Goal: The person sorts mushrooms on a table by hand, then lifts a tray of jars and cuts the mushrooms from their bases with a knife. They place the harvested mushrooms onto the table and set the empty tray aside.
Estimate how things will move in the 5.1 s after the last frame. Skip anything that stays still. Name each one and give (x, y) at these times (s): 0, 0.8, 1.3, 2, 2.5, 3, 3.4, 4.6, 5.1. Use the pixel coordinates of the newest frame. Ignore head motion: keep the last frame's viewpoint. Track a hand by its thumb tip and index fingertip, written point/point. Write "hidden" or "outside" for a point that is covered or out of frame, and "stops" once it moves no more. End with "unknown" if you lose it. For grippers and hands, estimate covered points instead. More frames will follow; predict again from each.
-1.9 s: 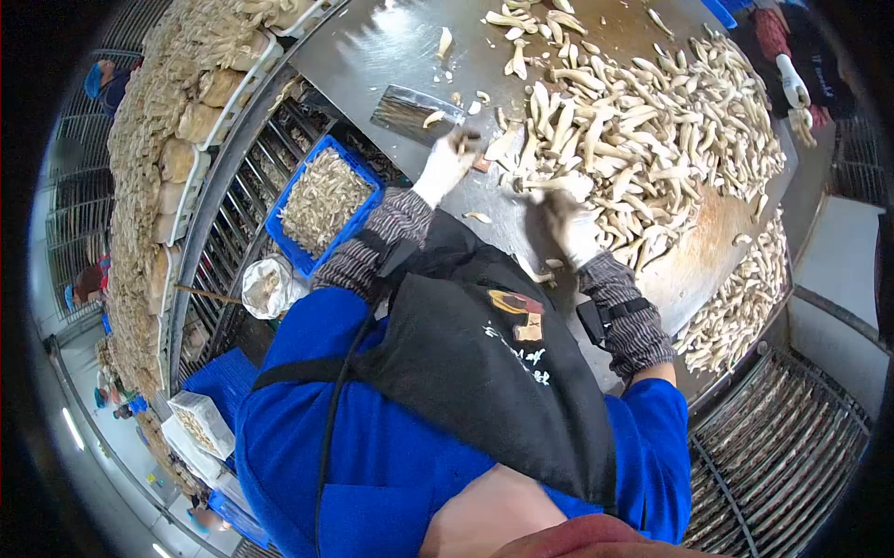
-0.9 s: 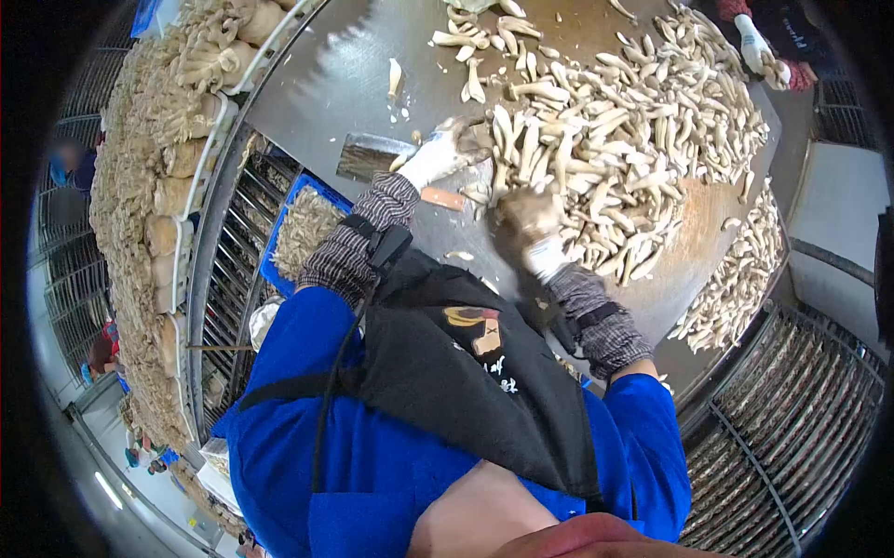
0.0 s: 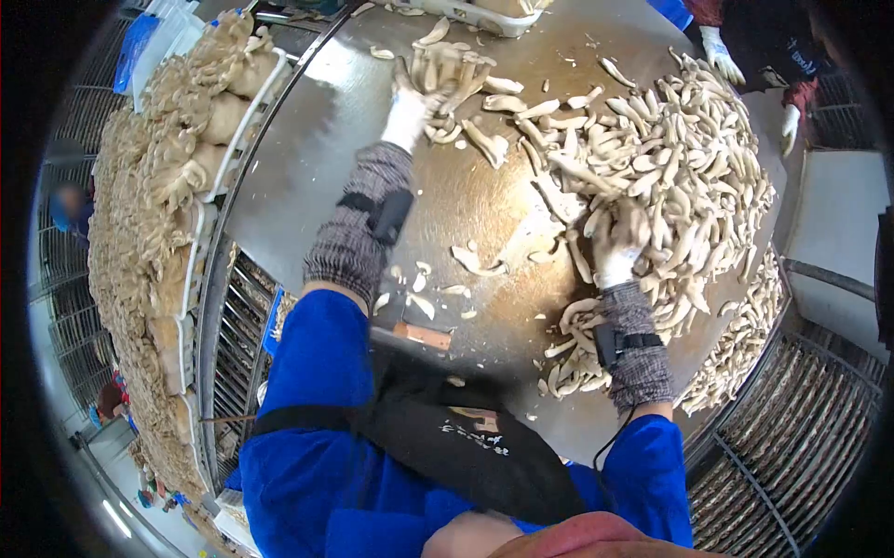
cluster of cut mushrooms: (450, 73) (473, 202) (477, 255) (522, 277) (534, 292) (541, 298) (515, 299) stops
handful of mushroom scraps: hidden hidden hidden hidden hidden hidden hidden (491, 175) (363, 306)
left hand: (459, 84)/(401, 59) (453, 232)/(485, 218) (469, 323)/(508, 303) (551, 380)/(552, 347) (554, 356)/(549, 323) (602, 361)/(599, 339) (602, 316)/(594, 279) (502, 200)/(492, 180) (368, 306)/(359, 285)
right hand: (610, 210)/(622, 196) (527, 290)/(534, 267) (595, 366)/(587, 354) (579, 404)/(576, 385) (604, 390)/(593, 382) (602, 353)/(607, 335) (629, 297)/(637, 283) (568, 154)/(581, 154) (513, 328)/(500, 286)

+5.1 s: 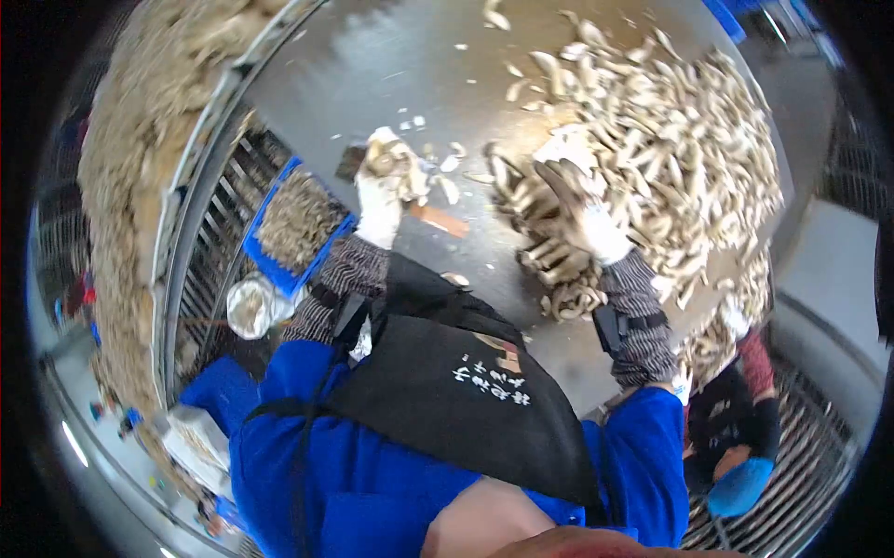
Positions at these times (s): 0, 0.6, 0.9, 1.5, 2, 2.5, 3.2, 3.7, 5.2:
cluster of cut mushrooms: (524, 195) (562, 217) (585, 231) (596, 242) (575, 272) (565, 269) (566, 265) (538, 275) (566, 282)
left hand: (402, 160)/(395, 141) (349, 189)/(335, 169) (583, 232)/(585, 195) (588, 245)/(593, 220) (575, 259)/(579, 244) (553, 203)/(547, 196) (583, 253)/(581, 234) (545, 274)/(538, 251) (570, 269)/(566, 250)
right hand: (544, 218)/(544, 169) (538, 213)/(547, 186) (578, 239)/(595, 220) (598, 249)/(598, 243) (614, 265)/(604, 250) (585, 282)/(593, 248) (588, 255)/(589, 242) (552, 279)/(555, 281) (598, 276)/(589, 263)

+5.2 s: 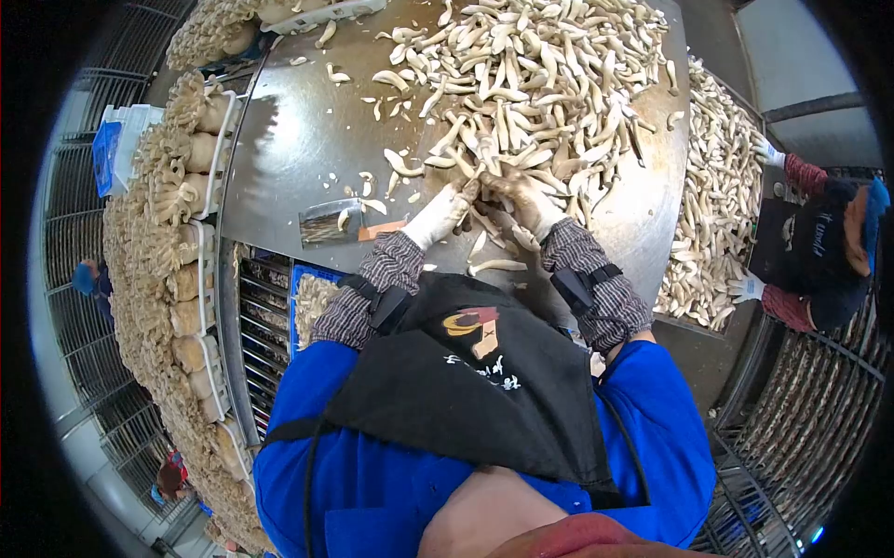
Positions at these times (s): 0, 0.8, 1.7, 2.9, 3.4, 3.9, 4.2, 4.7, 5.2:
handful of small mushroom pieces: (402, 165) (406, 169) (348, 199) hidden hidden hidden hidden hidden hidden
left hand: (477, 190)/(476, 183) (429, 177)/(426, 165) (358, 194)/(357, 190) (333, 43)/(313, 35) (448, 46)/(444, 20) (491, 59)/(484, 29) (393, 107)/(379, 92) (378, 197)/(371, 186) (389, 207)/(386, 198)
right hand: (491, 175)/(489, 174) (501, 179)/(508, 151) (438, 161)/(447, 140) (398, 54)/(394, 50) (441, 120)/(442, 103) (451, 127)/(456, 116) (491, 16)/(501, 8) outside (469, 10)/(476, 1)

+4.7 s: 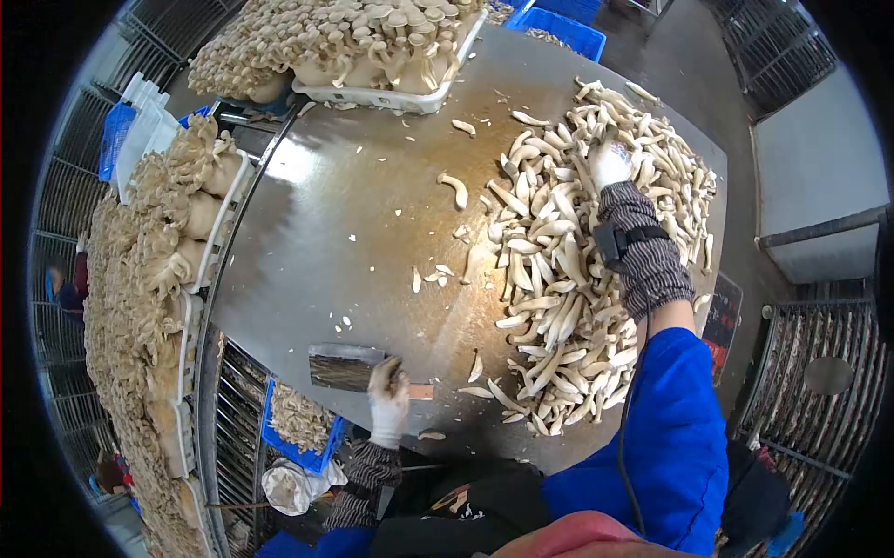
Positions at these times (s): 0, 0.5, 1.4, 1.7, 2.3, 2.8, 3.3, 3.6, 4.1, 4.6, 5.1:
cleaver with wooden handle: (352, 371) (352, 371) (352, 371) (352, 371) (352, 371) (348, 366) (362, 343) (395, 309) (389, 305) (415, 189) (390, 233)
white tray of mushroom jars: (193, 202) (193, 202) (193, 202) (193, 202) (193, 202) (193, 202) (194, 192) (205, 172) (204, 201) (267, 281) (260, 291)
left hand: (402, 375)/(395, 361) (413, 389)/(409, 377) (416, 321)/(426, 313) (417, 349)/(421, 343) (337, 382)/(342, 373) (260, 414)/(260, 411) (234, 212)/(226, 204) (246, 188)/(239, 192) (259, 244)/(249, 240) (229, 393)/(239, 388) (219, 405)/(226, 396)
right hand: (593, 144)/(605, 139) (538, 158)/(547, 145) (509, 213)/(504, 204) (474, 222)/(474, 212) (347, 417)/(328, 399) (378, 394)/(384, 370) (384, 384)/(389, 361) (397, 364)/(415, 345) (398, 358)/(408, 340) (377, 252)/(392, 248) (381, 280)/(381, 272)

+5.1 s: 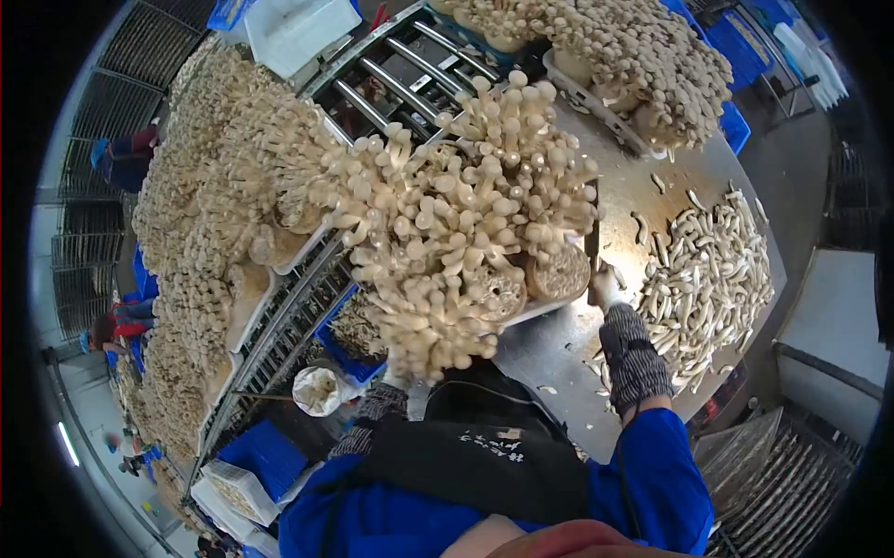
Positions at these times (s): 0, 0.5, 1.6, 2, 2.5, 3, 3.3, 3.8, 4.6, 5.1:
cleaver with wooden handle: (595, 240) (584, 399) (581, 441) (581, 426) (563, 371) (571, 355) (561, 354) (563, 313) (533, 348) (531, 336)
white tray of mushroom jars: (468, 237) (472, 366) (471, 481) (452, 494) (446, 477) (475, 476) (482, 470) (471, 447) (420, 479) (385, 470)
left hand: (384, 330)/(386, 319) (325, 314)/(322, 293) (496, 475)/(525, 450) (488, 489)/(517, 461) (487, 491)/(514, 460) (490, 488)/(518, 458) (491, 489)/(520, 460) (487, 487)/(511, 456) (430, 434)/(426, 409) (430, 435)/(424, 409)
right hand: (581, 273)/(581, 266) (558, 430)/(550, 432) (598, 481)/(602, 466) (601, 460)/(605, 453) (587, 418)/(593, 413) (600, 395)/(604, 394) (600, 388)/(604, 388) (582, 327)/(589, 319) (571, 392)/(571, 380) (574, 380)/(571, 357)

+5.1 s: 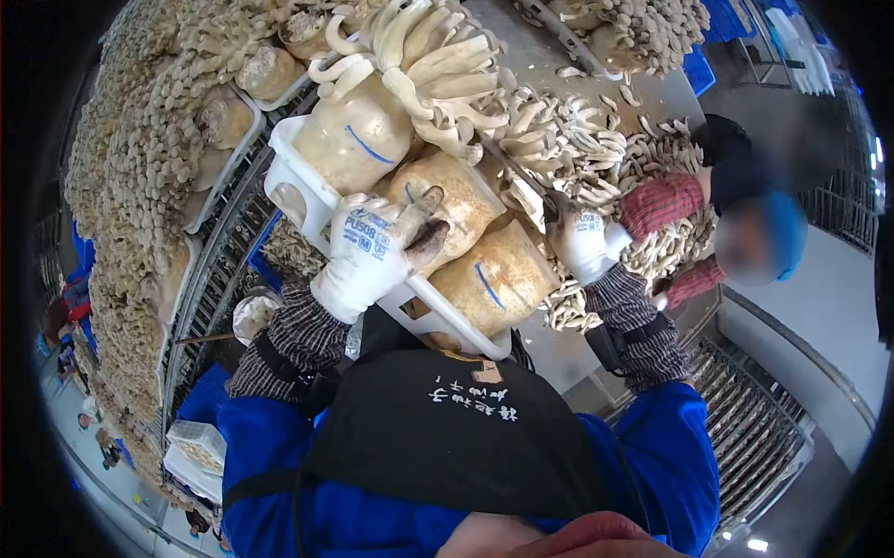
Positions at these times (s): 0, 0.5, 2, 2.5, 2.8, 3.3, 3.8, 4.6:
cleaver with wooden handle: (514, 174) (500, 152) (507, 168) (564, 184) (562, 173) (538, 143) (549, 173) (530, 134)
white tray of mushroom jars: (419, 223) (427, 209) (480, 244) (517, 276) (519, 277) (527, 260) (538, 251) (522, 231)
left hand: (439, 231)/(437, 196) (439, 240)/(442, 197) (387, 138)/(381, 114) (455, 198)/(450, 166) (444, 199)/(444, 162) (455, 199)/(459, 165) (457, 199)/(460, 169) (445, 197)/(435, 165)
right hand: (554, 218)/(552, 196) (503, 184)/(519, 181) (558, 268)/(562, 243) (602, 255)/(608, 248) (599, 242)/(600, 230) (573, 207)/(574, 205) (570, 213)/(577, 202) (559, 172)/(562, 168)

